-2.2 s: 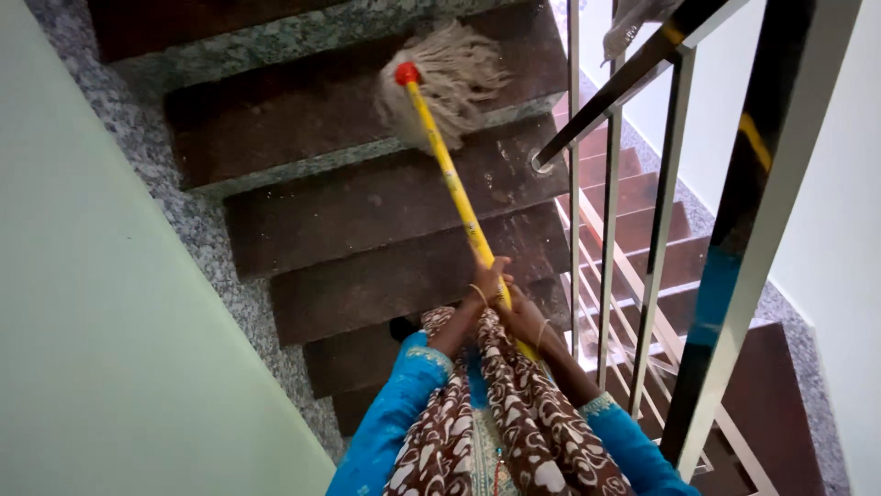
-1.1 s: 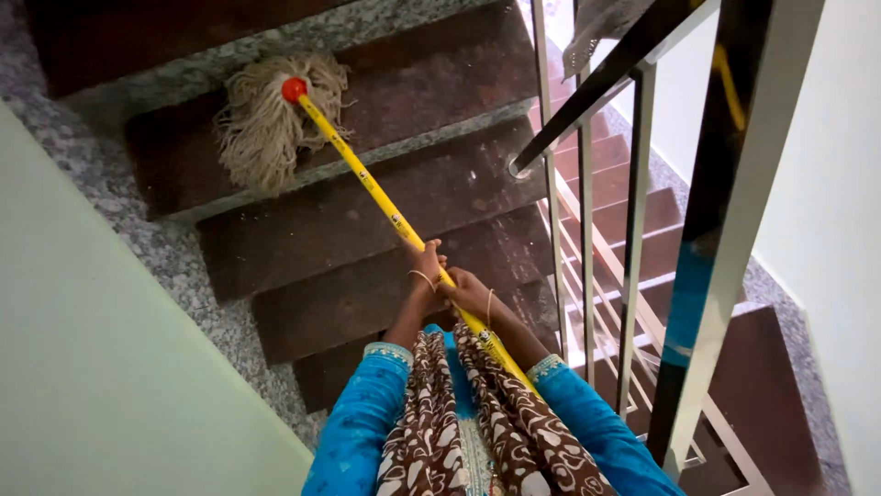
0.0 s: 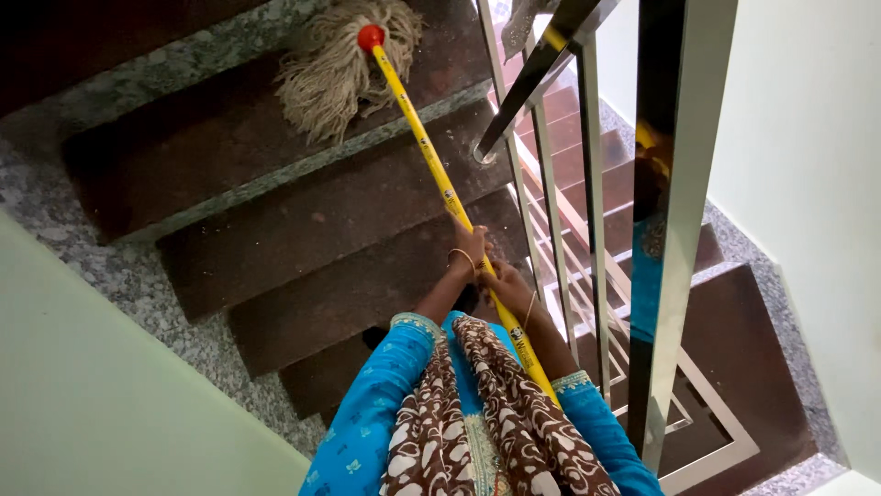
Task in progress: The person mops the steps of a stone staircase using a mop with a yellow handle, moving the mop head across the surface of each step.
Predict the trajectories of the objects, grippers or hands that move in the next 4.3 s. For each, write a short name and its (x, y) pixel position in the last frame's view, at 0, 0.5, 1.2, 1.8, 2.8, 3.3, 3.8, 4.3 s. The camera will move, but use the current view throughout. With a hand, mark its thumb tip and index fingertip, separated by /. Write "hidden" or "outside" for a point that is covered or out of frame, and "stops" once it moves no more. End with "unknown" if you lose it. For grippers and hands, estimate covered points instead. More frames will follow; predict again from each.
string mop with yellow handle: (424, 143) (487, 128) (455, 199) (260, 272) (466, 160) (507, 171) (435, 218) (285, 277)
left hand: (482, 228)/(452, 213) (524, 214)/(495, 191) (500, 312)/(468, 281) (364, 327)/(350, 318) (511, 242)/(481, 219) (549, 279)/(511, 243) (500, 318)/(462, 288) (392, 330)/(386, 320)
right hand: (479, 273)/(478, 270) (523, 253)/(519, 252) (484, 356)/(489, 332) (364, 385)/(366, 373) (511, 285)/(508, 288) (540, 314)/(541, 324) (486, 368)/(490, 379) (393, 388)/(399, 390)

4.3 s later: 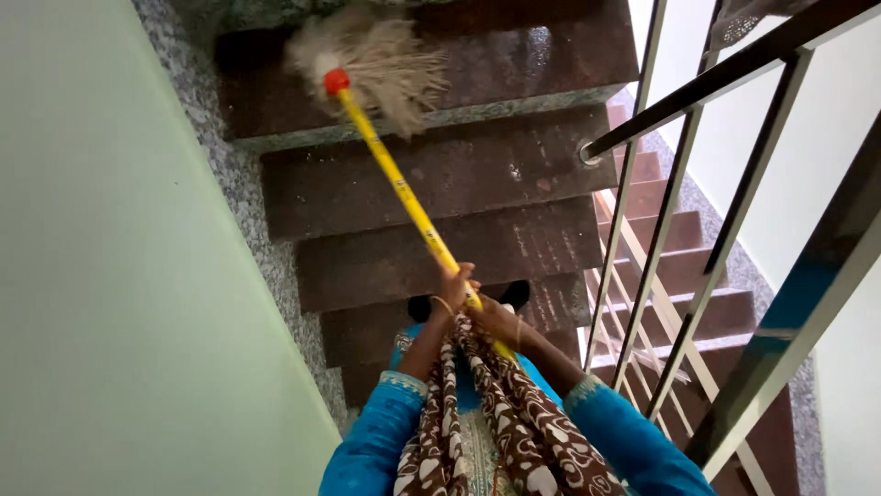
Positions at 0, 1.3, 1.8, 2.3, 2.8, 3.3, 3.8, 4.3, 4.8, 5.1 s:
string mop with yellow handle: (395, 179) (615, 143) (588, 170) (470, 182) (332, 213) (427, 196) (379, 192) (322, 201) (315, 246) (319, 211)
left hand: (471, 262)/(462, 255) (628, 240)/(604, 211) (598, 291)/(566, 249) (509, 293)/(486, 264) (409, 279)/(404, 271) (490, 277)/(489, 277) (450, 247)/(444, 242) (407, 252)/(404, 251) (412, 307)/(416, 302) (399, 264)/(384, 255)
right hand: (465, 308)/(468, 314) (625, 270)/(617, 275) (585, 322)/(584, 340) (490, 336)/(495, 317) (406, 330)/(406, 333) (474, 332)/(473, 338) (435, 306)/(436, 309) (399, 302)/(405, 310) (415, 362)/(414, 345) (400, 315)/(402, 321)

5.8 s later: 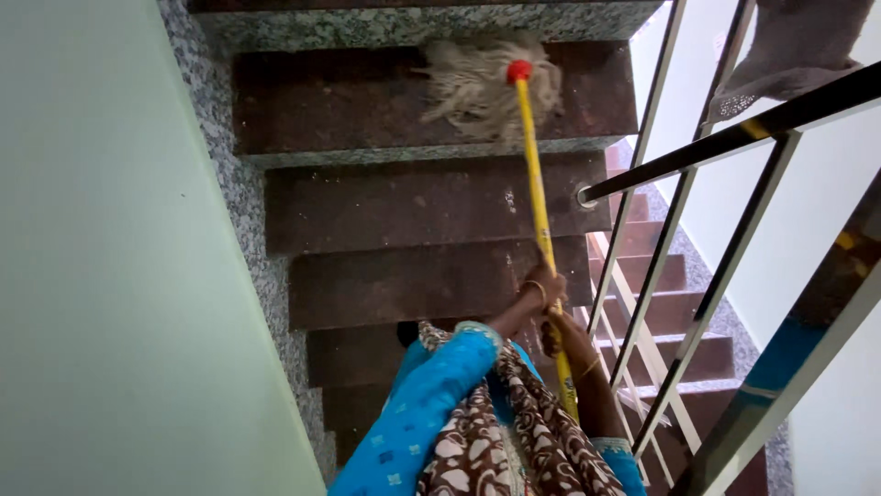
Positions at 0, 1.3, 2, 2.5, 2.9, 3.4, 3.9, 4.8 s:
string mop with yellow handle: (537, 186) (380, 206) (510, 204) (343, 195) (373, 171) (520, 146) (619, 175) (457, 179)
left hand: (566, 276)/(546, 253) (451, 276)/(452, 278) (546, 299)/(522, 274) (413, 256)/(382, 246) (441, 235)/(442, 235) (553, 243)/(545, 233) (617, 271)/(592, 234) (488, 284)/(468, 254)
right hand: (553, 311)/(543, 316) (452, 323)/(453, 332) (531, 343)/(527, 332) (415, 297)/(413, 276) (440, 275)/(436, 281) (545, 272)/(540, 275) (613, 290)/(603, 296) (477, 314)/(484, 294)

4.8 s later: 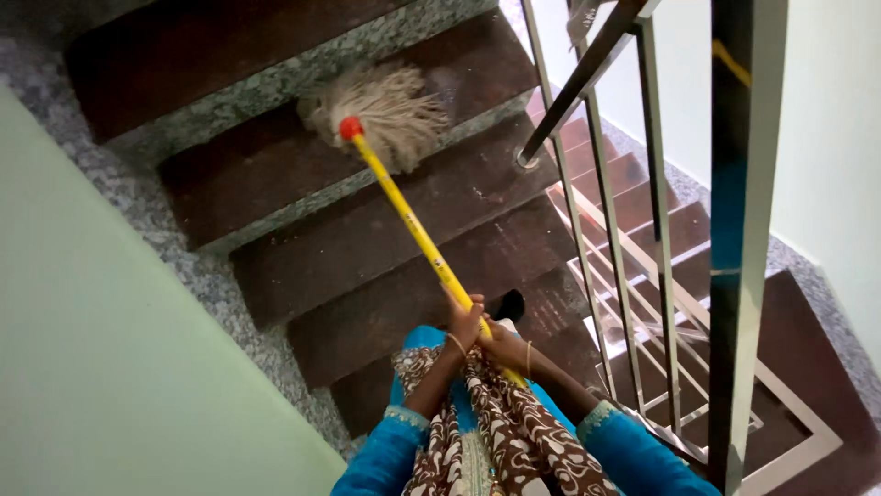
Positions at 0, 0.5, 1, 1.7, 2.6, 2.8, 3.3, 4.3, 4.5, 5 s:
string mop with yellow handle: (410, 219) (344, 251) (452, 154) (521, 185) (338, 284) (308, 316) (415, 217) (520, 200) (489, 217) (354, 280)
left hand: (479, 304)/(450, 281) (425, 304)/(390, 294) (507, 236)/(488, 220) (566, 289)/(531, 259) (441, 337)/(412, 322) (416, 348)/(383, 343) (501, 274)/(490, 269) (575, 296)/(531, 264) (546, 317)/(512, 286) (440, 333)/(413, 318)
right hand: (477, 340)/(478, 315) (425, 336)/(422, 325) (507, 260)/(505, 269) (560, 314)/(561, 300) (446, 378)/(442, 352) (423, 387)/(422, 369) (507, 317)/(505, 326) (563, 329)/(565, 343) (537, 349)/(531, 344) (440, 375)/(436, 366)

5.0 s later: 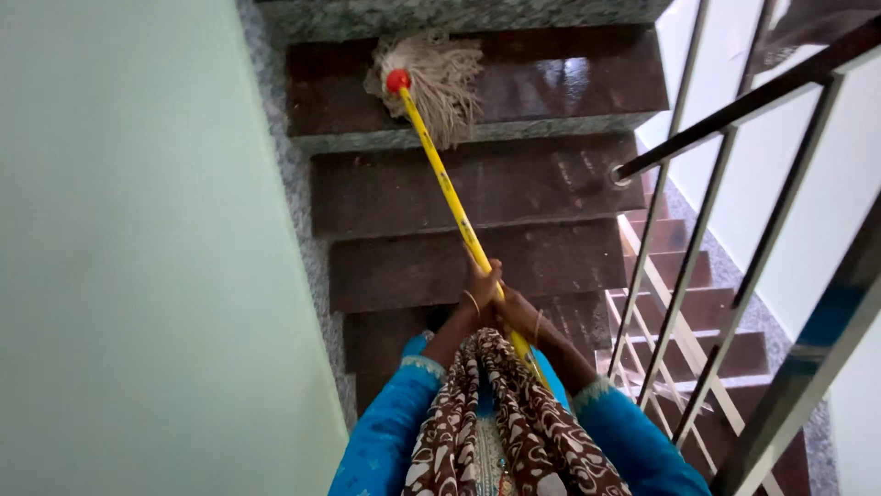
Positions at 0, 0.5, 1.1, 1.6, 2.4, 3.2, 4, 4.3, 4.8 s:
string mop with yellow handle: (445, 182) (371, 204) (413, 268) (495, 261) (480, 265) (485, 273) (563, 280) (487, 272) (424, 304)
left hand: (500, 264)/(477, 243) (444, 274)/(416, 259) (479, 320)/(442, 309) (557, 338)/(551, 339) (535, 350)/(526, 342) (546, 344)/(545, 353) (612, 371)/(566, 333) (560, 346)/(555, 349) (511, 359)/(474, 340)
right hand: (490, 298)/(485, 291) (443, 309)/(444, 289) (476, 358)/(480, 342) (546, 372)/(539, 384) (520, 393)/(518, 384) (538, 377)/(536, 385) (597, 400)/(587, 399) (543, 383)/(540, 377) (512, 399)/(512, 395)

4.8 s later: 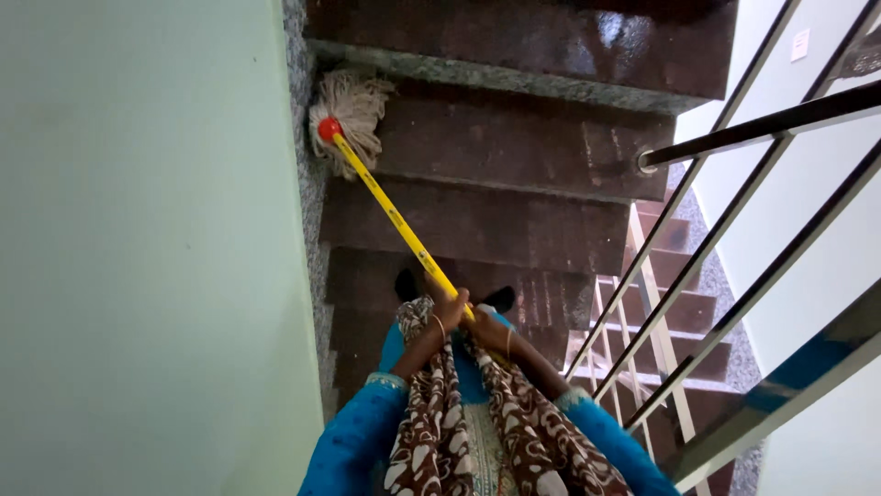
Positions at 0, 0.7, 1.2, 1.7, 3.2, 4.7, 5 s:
string mop with yellow handle: (394, 215) (557, 237) (528, 237) (406, 213) (395, 210) (476, 173) (386, 143)
left hand: (469, 284)/(438, 261) (582, 353)/(554, 319) (563, 346)/(528, 302) (481, 296)/(475, 303) (438, 321)/(427, 303) (506, 244)/(489, 230) (431, 204)/(402, 195)
right hand: (462, 318)/(463, 317) (559, 371)/(551, 360) (537, 364)/(533, 354) (470, 334)/(471, 325) (424, 359)/(435, 338) (493, 334)/(497, 306) (442, 293)/(455, 264)

